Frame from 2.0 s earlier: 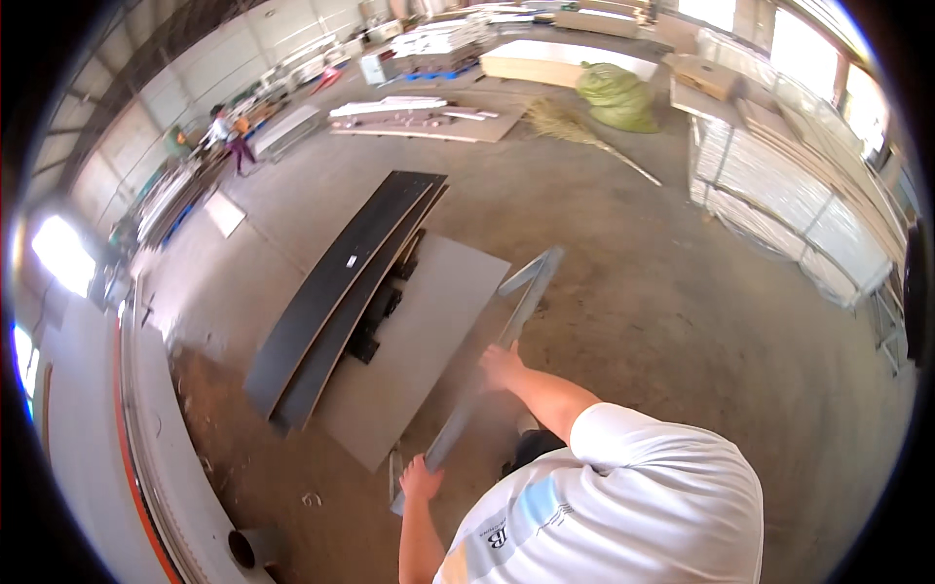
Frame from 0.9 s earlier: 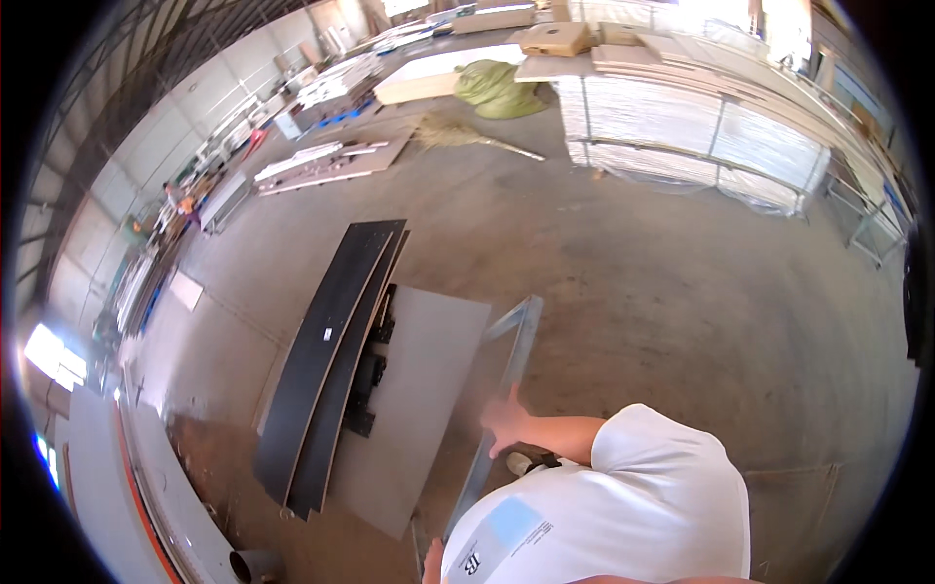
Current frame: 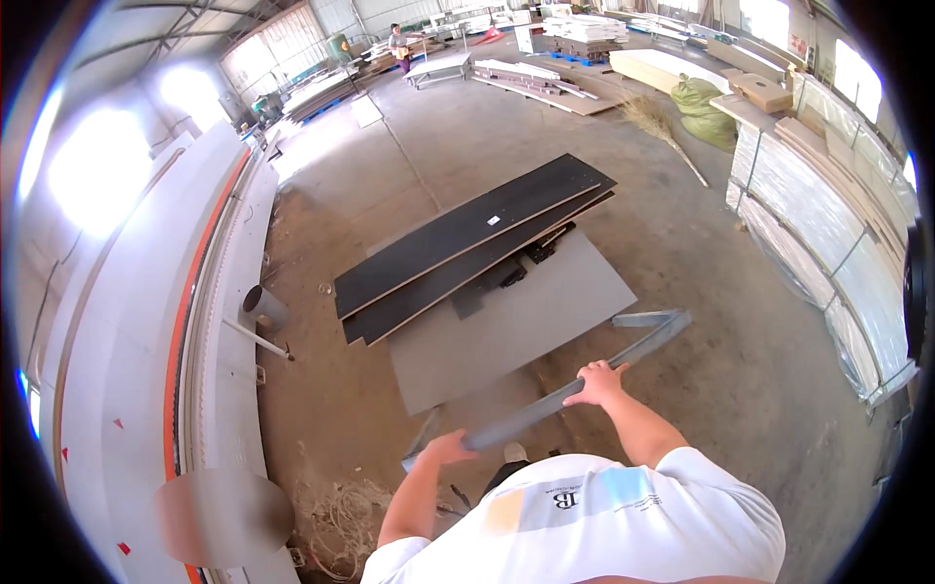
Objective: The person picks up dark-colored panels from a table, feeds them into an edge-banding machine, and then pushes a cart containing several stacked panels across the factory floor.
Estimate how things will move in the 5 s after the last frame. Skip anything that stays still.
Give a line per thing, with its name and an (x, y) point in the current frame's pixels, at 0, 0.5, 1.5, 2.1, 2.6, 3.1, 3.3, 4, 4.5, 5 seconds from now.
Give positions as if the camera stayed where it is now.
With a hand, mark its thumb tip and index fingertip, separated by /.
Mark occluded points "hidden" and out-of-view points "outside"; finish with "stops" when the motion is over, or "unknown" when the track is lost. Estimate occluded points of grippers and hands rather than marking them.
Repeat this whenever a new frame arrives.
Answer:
flatbed cart with grey deck and metal handle: (508, 312) (532, 369) (571, 474) (599, 520) (631, 562) outside outside outside hidden hidden
left hand: (475, 454)/(465, 433) (482, 513)/(467, 493) outside/(526, 577) outside outside outside outside unknown
right hand: (569, 405)/(584, 379) (583, 471)/(598, 442) (640, 558)/(657, 528) outside/(645, 569) outside outside outside unknown

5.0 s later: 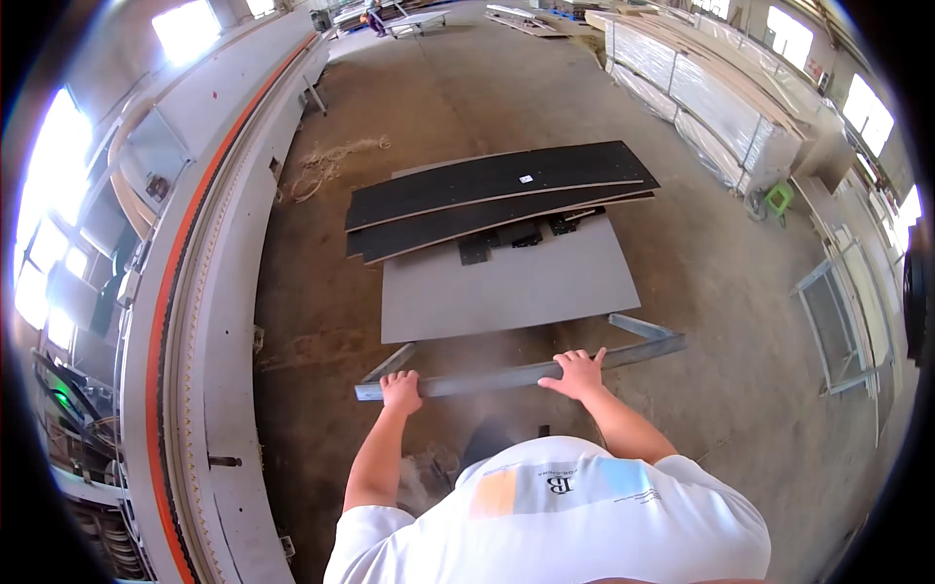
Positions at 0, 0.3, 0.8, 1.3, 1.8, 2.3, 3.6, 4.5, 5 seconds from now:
flatbed cart with grey deck and metal handle: (505, 277) (507, 305) (501, 366) (494, 424) (487, 500) (483, 561) outside outside outside
narrow black panel with white label: (497, 181) (497, 181) (497, 181) (497, 181) (497, 181) (497, 181) (497, 181) outside outside
left hand: (418, 396)/(416, 378) (417, 439)/(405, 418) (427, 506)/(417, 488) (414, 562)/(399, 546) outside outside outside outside outside
right hand: (544, 381)/(561, 358) (546, 438)/(555, 406) (581, 505)/(596, 481) (556, 569)/(573, 547) outside outside outside unknown

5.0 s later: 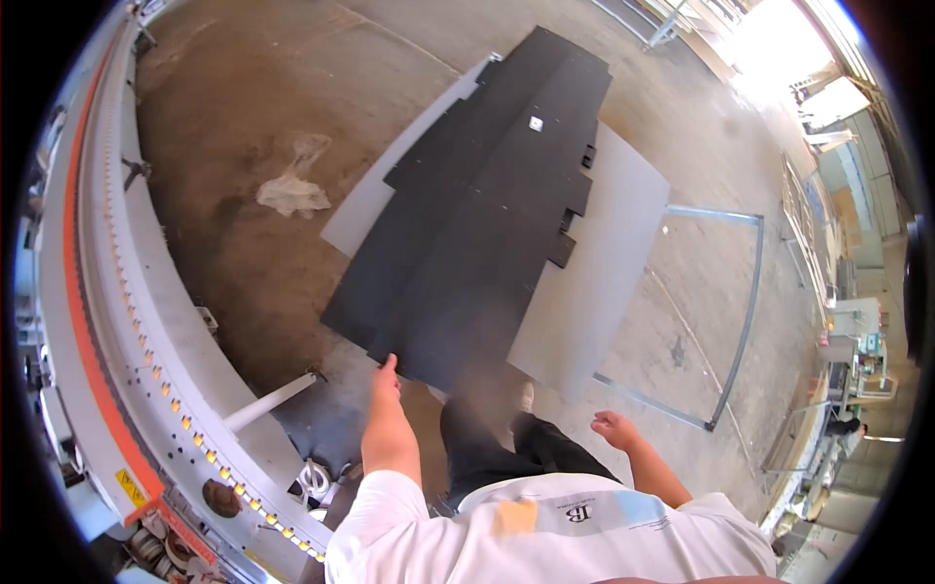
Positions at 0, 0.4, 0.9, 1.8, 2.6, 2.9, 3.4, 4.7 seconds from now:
narrow black panel with white label: (500, 182) (533, 203) (528, 334) (466, 579) outside outside outside outside
left hand: (392, 351)/(394, 362) (425, 401)/(422, 401) outside outside/(432, 580) outside outside outside outside
right hand: (592, 422)/(597, 414) (571, 356)/(569, 351) (549, 299)/(519, 310) outside/(478, 504) outside outside (275, 539)/(286, 534) (239, 518)/(258, 514)

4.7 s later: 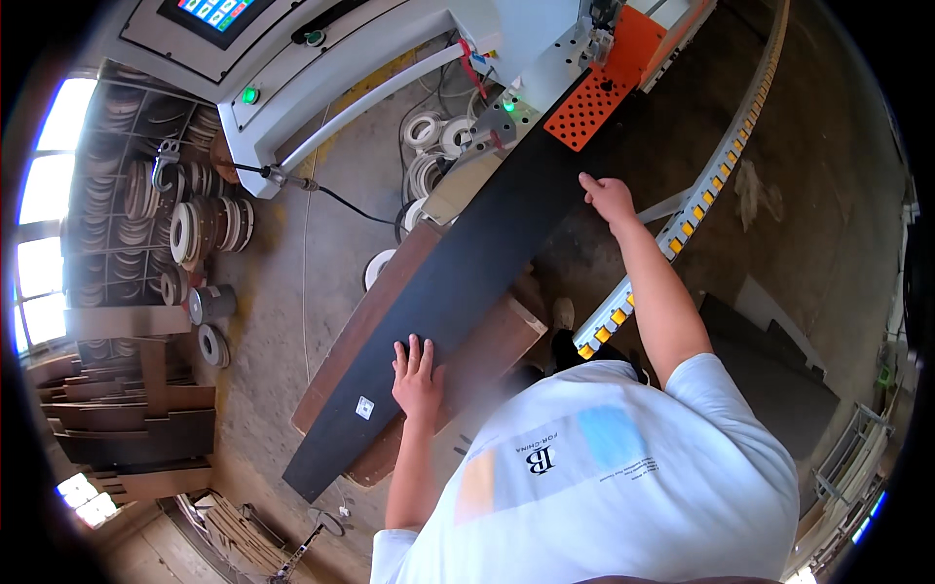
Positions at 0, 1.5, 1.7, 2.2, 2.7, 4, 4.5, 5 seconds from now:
narrow black panel with white label: (467, 274) (453, 301) (475, 267) (482, 260) (531, 194) (673, 141) (673, 141) hidden
wide black panel: (767, 372) (767, 372) (767, 372) (767, 372) (767, 372) (767, 372) (767, 372) (741, 381)
left hand: (442, 366)/(429, 341) (405, 403)/(390, 391) (417, 383)/(403, 370) (395, 409)/(391, 397) (423, 377)/(422, 363) (572, 310)/(581, 294) (616, 395)/(613, 388) (657, 350)/(657, 344)
right hand: (582, 174)/(590, 202) (508, 269)/(515, 289) (527, 239)/(532, 262) (468, 307)/(477, 326) (511, 259)/(519, 282) (597, 479)/(596, 482) (610, 465)/(599, 464) (635, 422)/(622, 413)

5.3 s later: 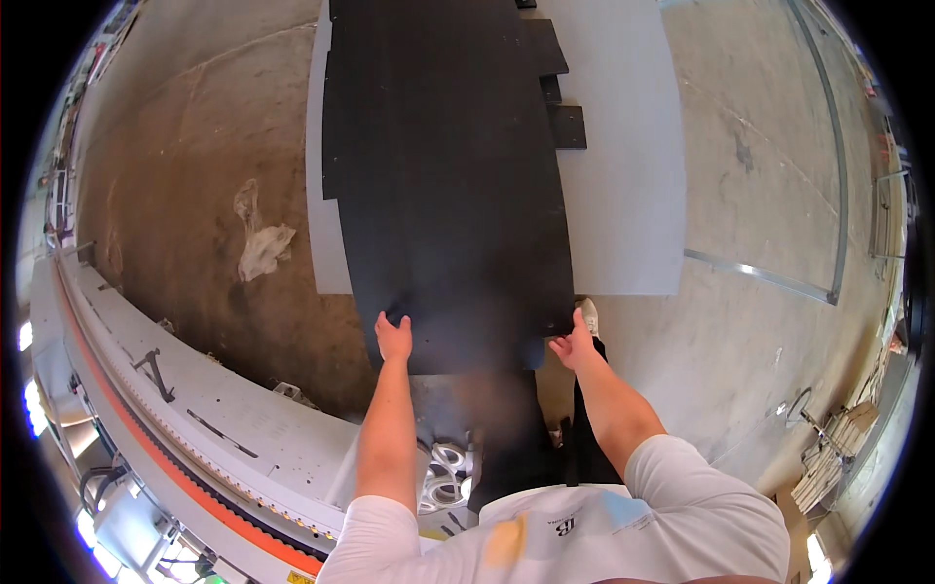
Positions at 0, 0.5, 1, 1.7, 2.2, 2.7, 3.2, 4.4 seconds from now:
wide black panel: (450, 153) (459, 133) (672, 257) (781, 444) hidden outside outside outside
left hand: (407, 315)/(383, 310) (412, 277)/(413, 288) (534, 342)/(530, 347) (546, 282)/(565, 279) (517, 313)/(546, 275) outside outside (663, 528)/(650, 512)
right hand: (573, 308)/(560, 321) (610, 309)/(592, 319) (714, 345)/(690, 336) (773, 489)/(763, 481) (798, 525)/(801, 505) (830, 351)/(820, 324) (743, 222)/(704, 203) (348, 531)/(343, 513)

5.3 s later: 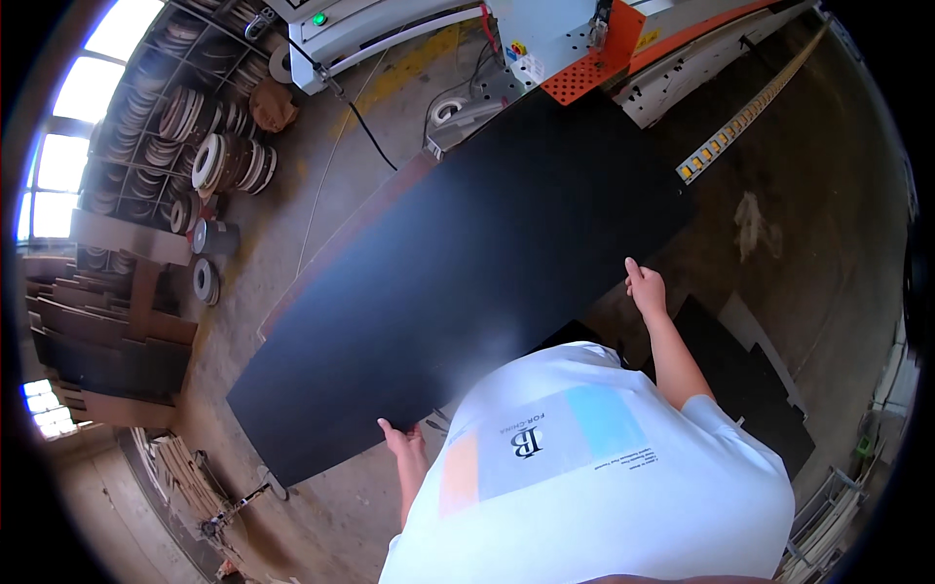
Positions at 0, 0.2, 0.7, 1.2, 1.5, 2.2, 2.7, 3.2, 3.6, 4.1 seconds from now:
wide black panel: (467, 274) (471, 270) (495, 259) (503, 246) (500, 250) (487, 256) (506, 240) (531, 229) (563, 212) (595, 189)
left hand: (378, 419)/(391, 414) (387, 419)/(401, 413) (402, 418)/(420, 411) (450, 390)/(479, 390) (396, 421)/(416, 418) (349, 425)/(364, 431) (382, 402)/(393, 419) (424, 382)/(419, 395) (430, 380)/(431, 383) (457, 363)/(457, 365)
right hand: (629, 260)/(629, 286) (631, 254)/(630, 282) (653, 241)/(654, 269) (696, 198)/(691, 224) (678, 208)/(678, 239) (566, 303)/(570, 329) (539, 321)/(548, 343) (485, 357)/(499, 385) (502, 343)/(503, 373) (554, 307)/(553, 345)

